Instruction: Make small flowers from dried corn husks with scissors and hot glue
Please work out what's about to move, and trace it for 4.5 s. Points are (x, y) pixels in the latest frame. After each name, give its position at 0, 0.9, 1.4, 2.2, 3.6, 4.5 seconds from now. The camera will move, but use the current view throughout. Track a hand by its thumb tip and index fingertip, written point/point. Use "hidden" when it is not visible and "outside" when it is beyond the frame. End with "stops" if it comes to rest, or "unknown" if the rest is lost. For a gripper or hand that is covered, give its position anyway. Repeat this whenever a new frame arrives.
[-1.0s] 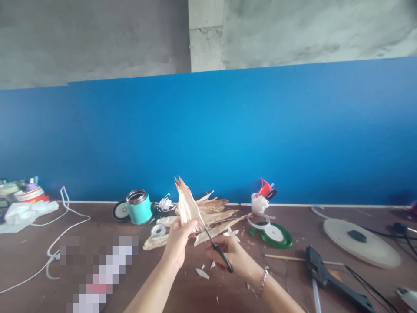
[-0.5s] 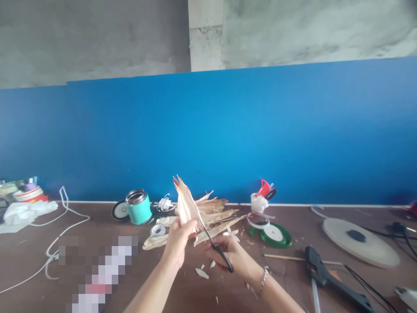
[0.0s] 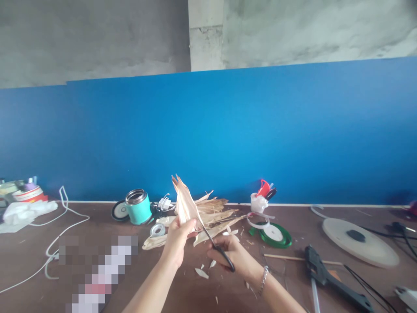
dried corn husk piece: (186, 205) (185, 206) (178, 214) (180, 215) (183, 216) (185, 216)
right hand: (206, 254)/(209, 257) (206, 255)/(210, 258) (210, 260)/(209, 261) stops

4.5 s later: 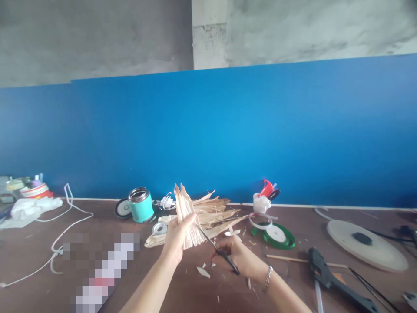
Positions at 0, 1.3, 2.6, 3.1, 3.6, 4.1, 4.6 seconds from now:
dried corn husk piece: (187, 215) (183, 216) (182, 217) (182, 219) (180, 222) stops
right hand: (213, 262)/(214, 263) (210, 263)/(209, 263) (210, 262)/(208, 261) (208, 261)/(209, 260) (205, 260)/(208, 263) (206, 260)/(206, 261) (207, 260)/(205, 260)

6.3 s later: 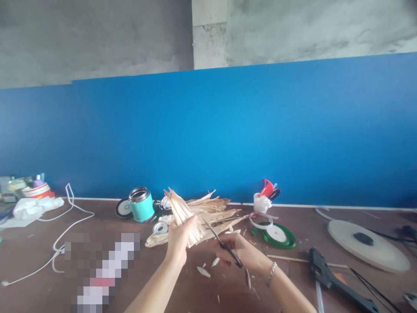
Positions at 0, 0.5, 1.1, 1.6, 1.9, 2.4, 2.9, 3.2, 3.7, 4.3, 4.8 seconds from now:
black-handled scissors: (223, 244) (224, 250) (225, 250) (226, 251) (226, 251) (226, 249) (225, 233) (224, 236) (226, 234) (223, 229) (215, 270)
dried corn husk piece: (183, 215) (185, 214) (187, 215) (189, 216) (189, 216) (183, 215) (194, 222) (195, 223) (190, 219) (194, 217) (182, 231)
left hand: (197, 216)/(193, 215) (197, 217)/(193, 216) (199, 218)/(195, 218) (200, 219)/(197, 218) (201, 219)/(198, 218) (195, 216)/(192, 214) (208, 224)/(206, 228) (207, 225)/(205, 228) (199, 218)/(197, 217) (206, 227)/(204, 224) (195, 233)/(192, 231)
right hand: (216, 254)/(213, 249) (220, 263)/(215, 263) (221, 262)/(218, 264) (221, 262)/(218, 264) (221, 262)/(219, 265) (221, 261)/(220, 261) (213, 241)/(219, 233) (212, 246)/(217, 235) (216, 240)/(219, 233) (215, 237)/(217, 226) (202, 279)/(202, 271)

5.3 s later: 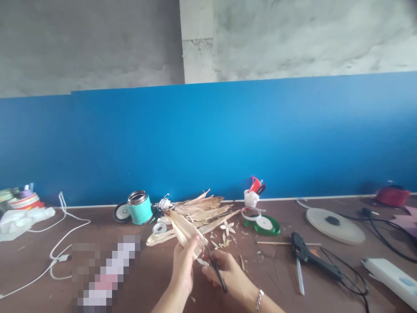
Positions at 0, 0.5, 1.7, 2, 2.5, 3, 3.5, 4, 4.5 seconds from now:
right hand: (202, 269)/(204, 266) (204, 265)/(206, 265) (202, 265)/(210, 272) (203, 264)/(211, 273) (206, 265)/(216, 277) (210, 268)/(215, 278) (217, 274)/(219, 280) (216, 274)/(216, 276) (215, 273)/(213, 274)

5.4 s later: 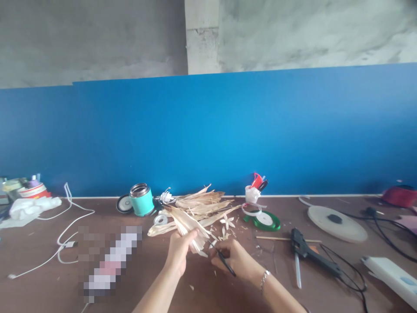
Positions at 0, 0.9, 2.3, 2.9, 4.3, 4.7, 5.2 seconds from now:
dried corn husk piece: (188, 226) (188, 226) (190, 229) (191, 231) (182, 218) (185, 218) (188, 219)
left hand: (199, 230)/(197, 229) (197, 227)/(196, 230) (202, 230)/(203, 233) (203, 232)/(203, 233) (195, 229)/(193, 224) (195, 232)/(191, 222) (198, 234)/(194, 219)

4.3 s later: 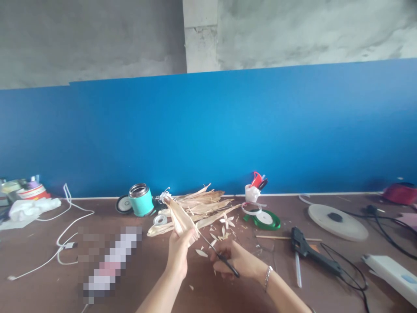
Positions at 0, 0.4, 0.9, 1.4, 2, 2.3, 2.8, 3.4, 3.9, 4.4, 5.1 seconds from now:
black-handled scissors: (220, 256) (222, 254) (224, 254) (224, 255) (224, 253) (223, 252) (244, 231) (244, 232) (251, 237) stops
dried corn husk piece: (182, 218) (184, 218) (188, 219) (191, 220) (190, 221) (191, 219) (195, 218) (196, 216) (192, 214) (177, 216) (177, 216)
left hand: (195, 229)/(192, 223) (195, 232)/(191, 222) (198, 234)/(194, 218) (202, 240)/(202, 226) (201, 240)/(200, 227) (200, 240)/(198, 226) (197, 236)/(197, 223) (203, 229)/(199, 224) (206, 227)/(203, 224) (200, 223)/(200, 208) (206, 231)/(208, 234)
right hand: (217, 268)/(214, 265) (217, 264)/(217, 264) (219, 264)/(219, 266) (220, 266)/(218, 268) (220, 263)/(220, 267) (219, 263)/(219, 262) (249, 235)/(247, 236) (248, 237)/(245, 231) (216, 232)/(211, 234) (215, 226)/(215, 230) (217, 232)/(216, 236)

